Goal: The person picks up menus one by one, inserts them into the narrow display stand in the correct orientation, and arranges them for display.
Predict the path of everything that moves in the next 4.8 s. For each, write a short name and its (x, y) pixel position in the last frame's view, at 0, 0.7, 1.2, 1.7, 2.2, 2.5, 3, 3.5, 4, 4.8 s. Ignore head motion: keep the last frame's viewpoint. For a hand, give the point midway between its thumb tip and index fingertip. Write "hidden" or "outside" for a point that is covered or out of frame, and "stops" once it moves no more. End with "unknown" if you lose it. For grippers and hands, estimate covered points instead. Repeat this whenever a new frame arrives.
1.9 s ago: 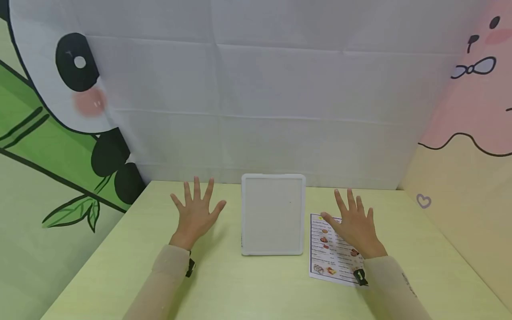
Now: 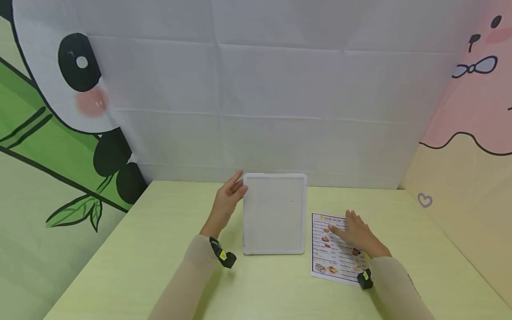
right hand: (330, 219) (331, 228) (332, 229) (332, 228) (332, 229) (333, 229) (332, 229) (331, 229) (329, 230) (334, 227)

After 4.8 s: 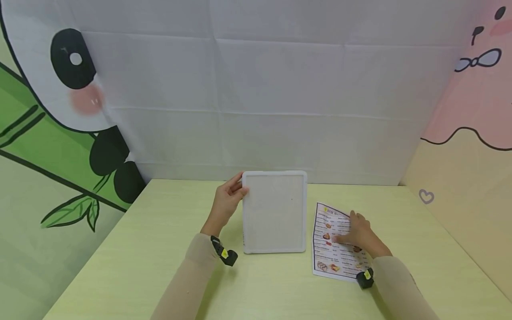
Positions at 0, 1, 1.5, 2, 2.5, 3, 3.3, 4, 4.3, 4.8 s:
printed dim sum menu sheet: (338, 243) (337, 242) (338, 242) (335, 241) (335, 240) (334, 236) (335, 234) (337, 228) (337, 224) (337, 219)
right hand: (335, 224) (340, 221) (342, 220) (339, 220) (338, 219) (338, 214) (339, 212) (341, 205) (342, 201) (343, 197)

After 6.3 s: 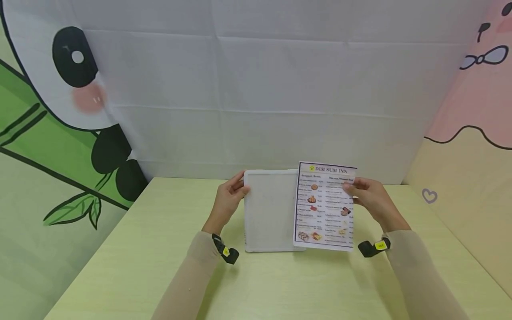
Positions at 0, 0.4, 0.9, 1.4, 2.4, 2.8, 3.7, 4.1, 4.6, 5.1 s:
printed dim sum menu sheet: (326, 206) (321, 201) (313, 195) (306, 190) (294, 182) (290, 178) (290, 161) (293, 157) (297, 146) (302, 135)
right hand: (334, 183) (330, 180) (323, 175) (316, 170) (305, 163) (304, 160) (306, 151) (309, 146) (314, 139) (320, 131)

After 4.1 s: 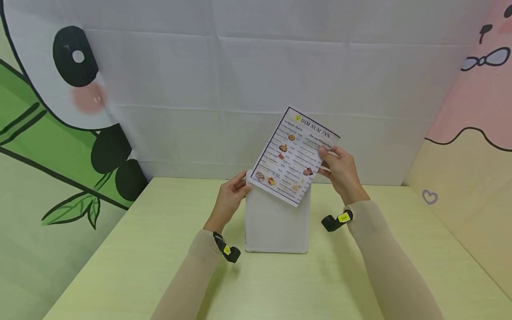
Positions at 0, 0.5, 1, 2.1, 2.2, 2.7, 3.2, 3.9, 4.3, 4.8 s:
printed dim sum menu sheet: (294, 157) (298, 146) (303, 136) (305, 121) (305, 120) (305, 120) (301, 123) (298, 129) (298, 133) (298, 137)
right hand: (310, 147) (315, 140) (321, 132) (325, 119) (324, 119) (325, 119) (321, 120) (317, 124) (317, 127) (316, 130)

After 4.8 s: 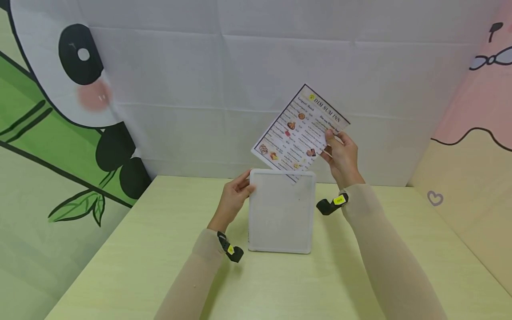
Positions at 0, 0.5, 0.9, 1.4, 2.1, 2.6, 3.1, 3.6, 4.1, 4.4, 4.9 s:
printed dim sum menu sheet: (300, 135) (300, 137) (300, 137) (301, 139) (299, 145) (299, 147) (297, 148) (293, 151) (291, 155) stops
right hand: (319, 128) (318, 130) (319, 130) (320, 131) (317, 134) (316, 135) (315, 136) (309, 138) stops

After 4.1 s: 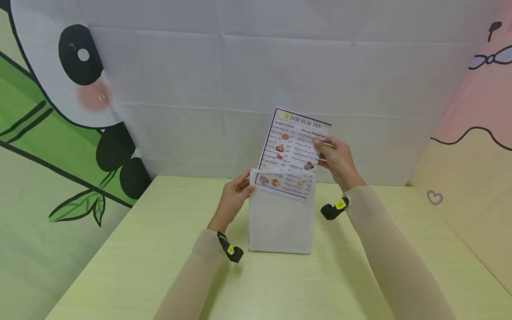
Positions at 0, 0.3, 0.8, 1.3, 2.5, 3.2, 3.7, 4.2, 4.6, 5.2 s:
printed dim sum menu sheet: (291, 155) (291, 155) (291, 155) (291, 155) (288, 160) (288, 163) (286, 164) stops
right hand: (306, 140) (305, 142) (307, 141) (307, 140) (303, 143) (302, 146) stops

